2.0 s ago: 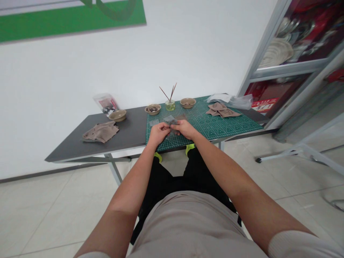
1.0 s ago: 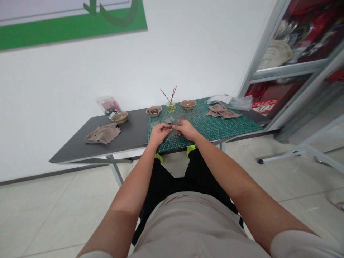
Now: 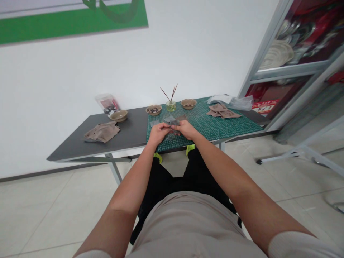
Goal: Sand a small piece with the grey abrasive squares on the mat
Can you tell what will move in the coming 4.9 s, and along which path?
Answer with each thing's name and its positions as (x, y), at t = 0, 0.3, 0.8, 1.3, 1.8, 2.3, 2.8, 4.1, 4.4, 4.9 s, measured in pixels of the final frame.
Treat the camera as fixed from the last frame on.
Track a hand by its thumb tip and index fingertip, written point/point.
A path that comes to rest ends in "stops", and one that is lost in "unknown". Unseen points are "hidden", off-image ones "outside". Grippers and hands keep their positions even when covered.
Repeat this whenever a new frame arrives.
small dark workpiece: (170, 128) (170, 128) (170, 128) (165, 122) (170, 126) hidden hidden hidden hidden hidden
left hand: (171, 130)/(170, 130) (171, 130)/(170, 131) (171, 130)/(170, 130) (167, 124)/(165, 122) (172, 127)/(169, 126) (175, 130)/(177, 128) (175, 133)/(175, 131) stops
right hand: (169, 127)/(171, 129) (169, 127)/(171, 130) (169, 126)/(172, 130) (176, 123)/(171, 117) (171, 126)/(169, 121) (179, 126)/(180, 123) (178, 131)/(178, 130) stops

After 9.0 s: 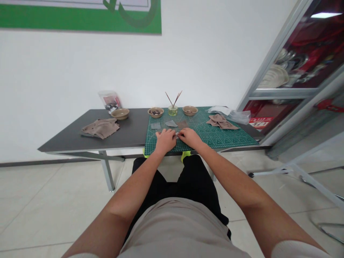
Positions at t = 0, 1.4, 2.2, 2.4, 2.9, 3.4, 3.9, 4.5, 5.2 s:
worn grey abrasive square: (177, 135) (175, 135) (176, 135) (175, 134) (174, 135) (175, 136) (176, 135) (173, 134) (178, 127)
left hand: (174, 137)/(175, 138) (174, 136)/(174, 139) (172, 136)/(174, 133) (172, 136)/(174, 133) (172, 136)/(174, 134) (171, 136)/(174, 134) (173, 136)/(174, 134) (169, 131)/(169, 130) (164, 129)/(162, 127)
right hand: (179, 136)/(179, 138) (176, 134)/(177, 137) (179, 135)/(179, 136) (178, 138)/(178, 139) (177, 136)/(177, 137) (178, 135)/(178, 137) (180, 135)/(179, 137) (173, 130)/(172, 127) (178, 131)/(179, 125)

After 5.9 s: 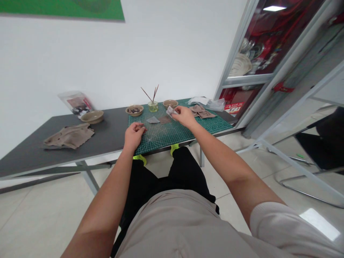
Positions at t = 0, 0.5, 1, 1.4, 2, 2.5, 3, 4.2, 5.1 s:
worn grey abrasive square: (170, 111) (177, 119) (193, 102) (189, 106) (183, 113) (179, 117) stops
grey abrasive square with white back: (153, 120) (153, 120) (153, 120) (153, 120) (153, 120) (151, 119) (163, 119) (171, 124) (166, 123)
small dark workpiece: (144, 127) (143, 127) (144, 127) (144, 128) (144, 128) (144, 128) (144, 127) (155, 123) (154, 124)
left hand: (145, 127)/(144, 125) (145, 128)/(144, 126) (145, 128)/(144, 126) (145, 129)/(144, 127) (146, 129)/(145, 127) (146, 129)/(145, 127) (146, 128)/(144, 126) (155, 125)/(155, 124) (156, 125)/(154, 125)
right hand: (171, 117)/(172, 115) (177, 122)/(177, 122) (192, 101)/(190, 98) (173, 113)/(176, 109) (162, 117)/(164, 110) (153, 121)/(153, 122) (165, 121)/(165, 120) (169, 118)/(172, 116) (163, 121)/(165, 119)

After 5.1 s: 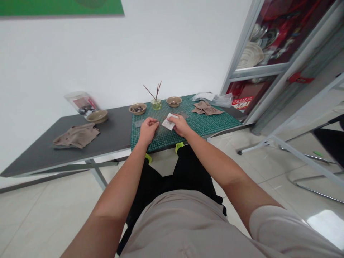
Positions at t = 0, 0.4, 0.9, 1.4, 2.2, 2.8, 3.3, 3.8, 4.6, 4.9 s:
grey abrasive square with white back: (170, 121) (168, 119) (170, 119) (167, 122) (167, 124) (168, 122) (154, 113) (152, 117) (156, 119) (154, 120)
left hand: (159, 123)/(157, 123) (159, 124)/(157, 123) (161, 123)/(158, 122) (163, 127)/(161, 124) (163, 128)/(161, 128) (162, 125)/(158, 125) (153, 121)/(149, 122) (154, 122)/(151, 123) (157, 125)/(154, 126) (157, 124)/(153, 125)
right hand: (166, 118)/(169, 117) (172, 112)/(172, 117) (164, 119)/(167, 117) (161, 123)/(163, 121) (161, 125)/(163, 125) (163, 119)/(164, 120) (156, 114)/(154, 114) (149, 113)/(154, 118) (161, 113)/(163, 109) (156, 123)/(157, 118)

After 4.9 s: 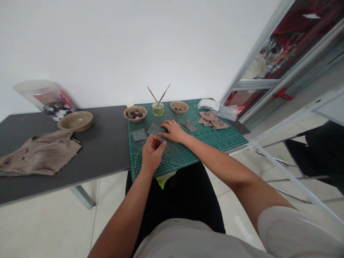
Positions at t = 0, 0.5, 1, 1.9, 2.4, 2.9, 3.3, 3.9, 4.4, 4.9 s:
brown abrasive square: hidden hidden (172, 131) (183, 134) (190, 142) (187, 147) (186, 150) (186, 153) (185, 153) (189, 154)
small dark workpiece: hidden hidden hidden (163, 138) (165, 138) (165, 140) (165, 141) (168, 142) stops
left hand: (165, 142)/(161, 143) (159, 139)/(154, 141) (161, 140)/(156, 141) (165, 139)/(162, 137) (166, 140)/(164, 139) (166, 143)/(166, 140) (164, 144)/(166, 143) (167, 144)/(166, 145) stops
right hand: (158, 134)/(159, 127) (156, 121)/(155, 123) (165, 132)/(167, 127) (178, 134)/(178, 130) (176, 133)/(178, 132) (169, 140)/(169, 136) (166, 140)/(169, 142) (169, 139)/(172, 141) (169, 140)/(174, 141) (171, 141)/(177, 141)

